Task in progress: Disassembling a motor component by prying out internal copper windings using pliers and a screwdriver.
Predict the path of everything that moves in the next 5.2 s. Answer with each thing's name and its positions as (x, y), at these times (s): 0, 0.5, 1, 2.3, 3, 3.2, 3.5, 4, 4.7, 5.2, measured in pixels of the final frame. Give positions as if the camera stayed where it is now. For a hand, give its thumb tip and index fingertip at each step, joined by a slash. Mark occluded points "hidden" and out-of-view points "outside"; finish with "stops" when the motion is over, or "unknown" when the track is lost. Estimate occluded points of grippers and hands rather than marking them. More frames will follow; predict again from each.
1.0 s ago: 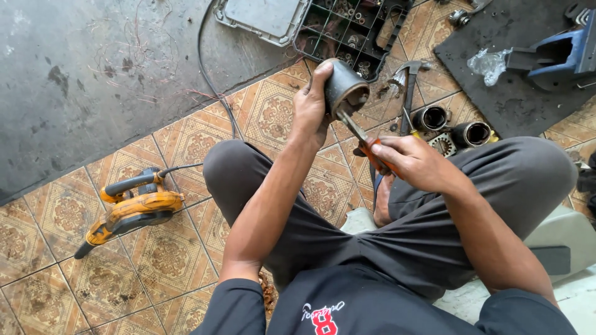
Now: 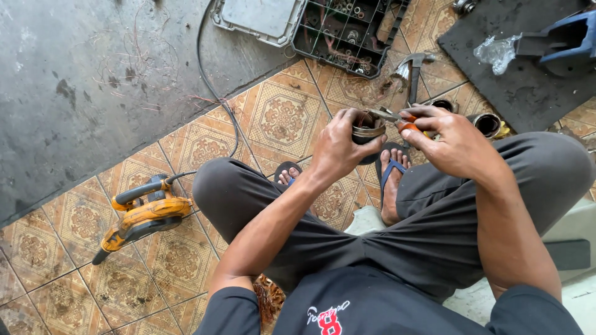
cylindrical metal motor housing: (367, 128) (367, 122) (378, 124) (359, 128) (319, 89) (321, 88) (332, 96) (343, 100) (344, 85) (321, 78)
orange-handled pliers: (402, 121) (440, 111) (454, 121) (433, 103) (372, 131) (361, 138) (360, 137) (361, 135) (360, 133) (358, 127)
bunch of thin copper wire strands: (343, 45) (466, 50) (504, 47) outside (247, 65) stops
left hand: (383, 141)/(365, 120) (383, 139)/(366, 111) (388, 146)/(372, 107) (373, 126)/(358, 124) (294, 70)/(307, 85) (298, 72)/(310, 84) (315, 75)/(320, 87) (332, 83)/(332, 95) (326, 65)/(311, 63) (295, 66)/(297, 64)
right hand: (408, 134)/(406, 128) (456, 115)/(431, 111) (476, 138)/(440, 127) (450, 115)/(426, 104) (393, 124)/(373, 137) (380, 130)/(364, 139) (374, 125)/(369, 141) (376, 126)/(375, 144) (368, 127)/(366, 160) (364, 139)/(354, 144)

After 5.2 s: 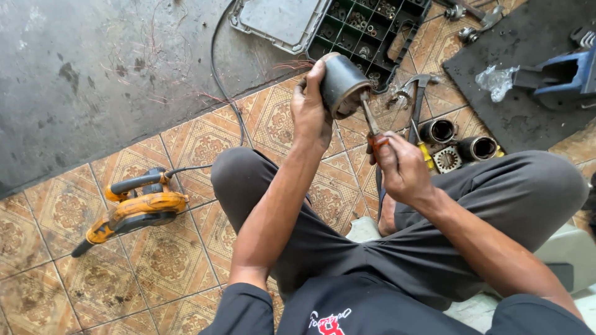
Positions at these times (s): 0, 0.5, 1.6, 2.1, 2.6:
cylindrical metal motor housing: (343, 86) (353, 100) (365, 129) (381, 136) (399, 147)
orange-handled pliers: (375, 135) (364, 148) (432, 115) (421, 129) (470, 131)
bunch of thin copper wire strands: (293, 65) (293, 65) (334, 60) (404, 38) (493, 33)
left hand: (322, 71)/(318, 71) (342, 80)/(328, 86) (383, 128)/(369, 106) (394, 151)/(380, 124) (406, 169)/(407, 126)
right hand: (381, 146)/(369, 151) (373, 149)/(370, 180) (429, 124)/(429, 113) (421, 128)/(418, 138) (513, 133)/(457, 133)

